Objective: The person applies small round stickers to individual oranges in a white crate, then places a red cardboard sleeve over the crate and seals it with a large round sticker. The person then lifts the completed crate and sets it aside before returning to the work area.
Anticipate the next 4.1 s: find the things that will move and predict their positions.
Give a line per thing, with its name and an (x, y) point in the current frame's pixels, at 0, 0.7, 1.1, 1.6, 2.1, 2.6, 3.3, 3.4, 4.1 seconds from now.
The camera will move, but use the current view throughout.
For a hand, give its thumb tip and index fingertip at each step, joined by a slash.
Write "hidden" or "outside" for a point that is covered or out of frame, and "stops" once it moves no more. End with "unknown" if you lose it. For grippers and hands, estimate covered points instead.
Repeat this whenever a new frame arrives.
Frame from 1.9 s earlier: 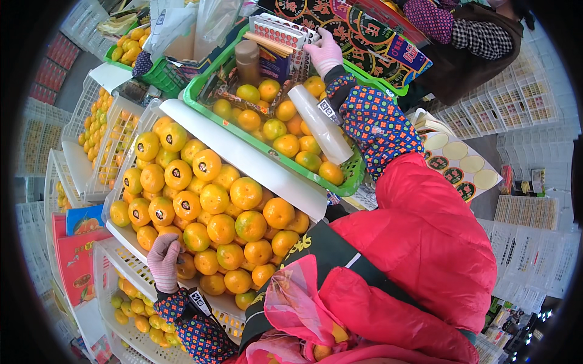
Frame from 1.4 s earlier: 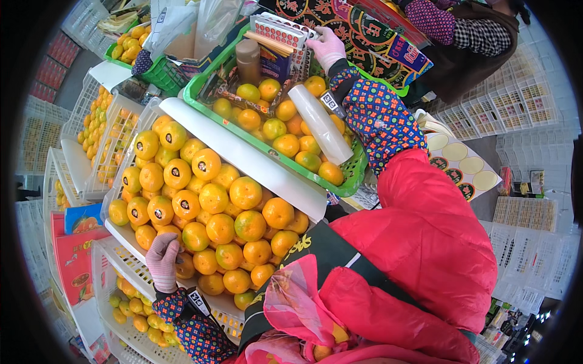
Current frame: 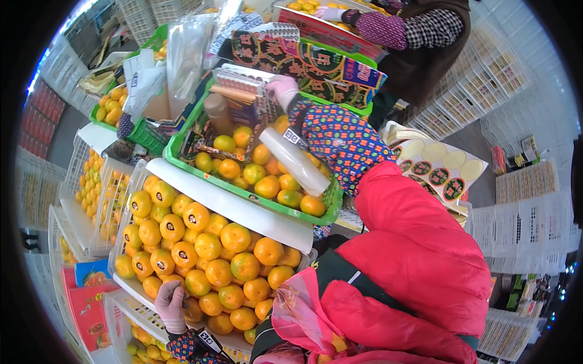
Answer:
right hand: (267, 86)/(266, 86) (272, 85)/(272, 84) (275, 83)/(276, 77) (268, 91)/(270, 82) (272, 99)/(275, 78) (273, 88)/(274, 72) (274, 89)/(270, 77) (274, 89)/(270, 77) (272, 95)/(269, 85)

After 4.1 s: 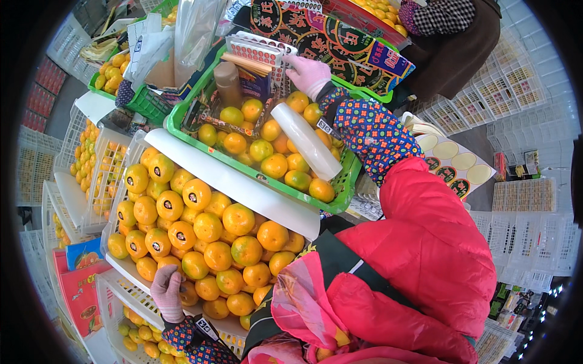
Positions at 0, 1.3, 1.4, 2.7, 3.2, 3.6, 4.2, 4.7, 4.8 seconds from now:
white sheet of dark teardrop stickers: hidden hidden hidden hidden (266, 43) (269, 43) (270, 50) (265, 39) (275, 30)
left hand: (176, 274)/(175, 267) (177, 274)/(175, 268) (177, 274)/(175, 268) (176, 274)/(175, 268) (177, 275)/(175, 268) (177, 275)/(175, 268) (177, 276)/(174, 269) (173, 268)/(170, 261) (179, 255)/(176, 247)
right hand: (288, 70)/(285, 59) (288, 61)/(296, 46) (288, 60)/(295, 45) (289, 56)/(294, 46) (287, 54)/(288, 48) (289, 54)/(287, 55) (297, 44)/(296, 47) (287, 53)/(291, 52) (295, 45)/(299, 44)

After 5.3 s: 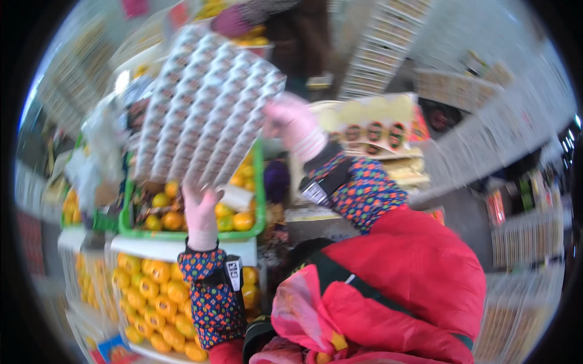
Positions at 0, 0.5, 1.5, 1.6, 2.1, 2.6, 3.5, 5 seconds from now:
white sheet of dark teardrop stickers: (208, 107) (325, 158) (396, 190) (391, 192) (350, 188) (406, 195) (460, 189) (458, 153)
left hand: (211, 190)/(195, 169) (282, 190)/(265, 163) (369, 199)/(359, 160) (364, 202)/(357, 173) (333, 205)/(343, 201) (396, 215)/(400, 188) (449, 205)/(458, 193) (451, 166)/(438, 144)
right hand: (268, 108)/(262, 112) (387, 187)/(387, 145) (413, 215)/(416, 198) (409, 221)/(412, 204) (506, 318)/(525, 306) (515, 312)/(539, 303) (494, 224)/(509, 212) (476, 161)/(466, 149)

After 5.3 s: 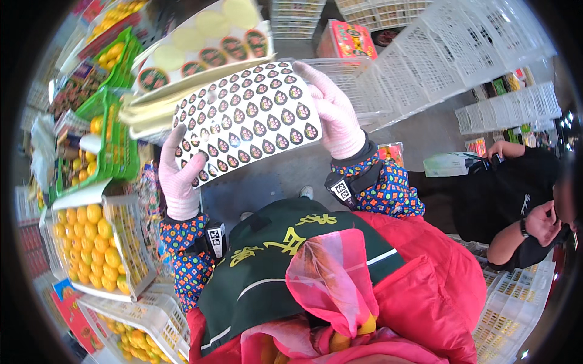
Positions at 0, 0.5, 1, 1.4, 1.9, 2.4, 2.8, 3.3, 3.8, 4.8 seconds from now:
white sheet of dark teardrop stickers: (246, 118) (226, 105) (244, 118) (248, 131) (216, 125) (179, 130) (139, 149) (84, 130) (65, 115) (93, 103)
left hand: (201, 155)/(182, 127) (191, 150)/(182, 125) (202, 147)/(199, 121) (210, 156)/(210, 127) (195, 159)/(199, 135) (173, 163)/(177, 145) (147, 190)/(134, 173) (93, 183)/(81, 181) (91, 176)/(89, 176) (67, 247)/(64, 247)
right hand: (309, 100)/(294, 69) (269, 99)/(268, 41) (282, 108)/(298, 43) (279, 119)/(299, 59) (231, 106)/(235, 48) (181, 106)/(177, 55) (161, 115)/(156, 74) (99, 102)/(92, 97) (79, 99)/(74, 98) (91, 80)/(90, 78)

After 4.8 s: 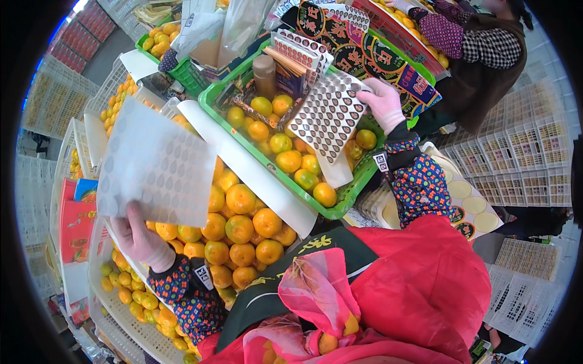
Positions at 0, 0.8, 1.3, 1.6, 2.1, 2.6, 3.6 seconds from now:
white sheet of dark teardrop stickers: (328, 114) (293, 63) (290, 56) (293, 51) (283, 76) stops
white sheet of dark teardrop stickers: (157, 166) (165, 177) (170, 176) (170, 181) (261, 204) (275, 222) (240, 253)
left hand: (131, 205)/(120, 191) (153, 217)/(141, 201) (162, 216)/(148, 199) (165, 218)/(155, 204) (263, 242)/(264, 229) (247, 276)/(233, 241) (225, 278)/(213, 242)
right hand: (354, 92)/(353, 84) (309, 93)/(305, 90) (299, 85)/(286, 87) (308, 75)/(294, 77) (305, 187)/(260, 179) (300, 232)/(267, 206) (267, 219)/(237, 174)

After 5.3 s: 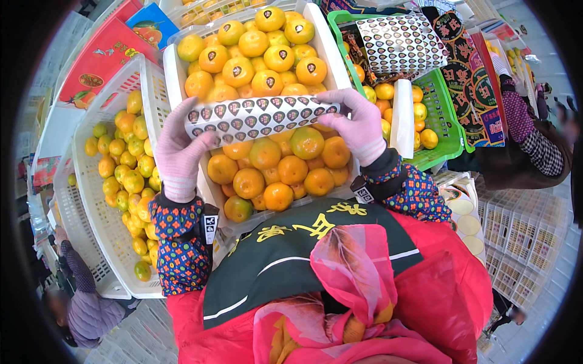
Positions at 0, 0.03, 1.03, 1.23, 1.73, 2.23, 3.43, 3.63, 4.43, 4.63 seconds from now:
white sheet of dark teardrop stickers: (262, 118) (262, 117) (263, 146) (261, 142) (262, 149) (268, 158) (258, 138) (258, 140) (248, 164) (261, 167)
small dark teardrop sticker: hidden hidden hidden hidden (260, 44) hidden (188, 45) stops
small dark teardrop sticker: hidden hidden hidden hidden hidden hidden (285, 90) (283, 90) (223, 101) (223, 101)
left hand: (213, 131)/(191, 97) (208, 130)/(183, 96) (252, 128)/(251, 129) (252, 124)/(253, 126) (252, 129)/(254, 133) (263, 140)/(264, 143) (248, 118)/(250, 122) (245, 121)/(246, 125) (235, 156)/(232, 149) (232, 171)/(228, 165)
right hand: (322, 120)/(320, 97) (322, 119)/(320, 97) (277, 110)/(271, 99) (275, 108)/(268, 100) (267, 46)/(268, 43) (205, 41)/(197, 30) (290, 90)/(285, 82) (286, 88)/(283, 81) (259, 131)/(258, 121) (271, 132)/(271, 127)

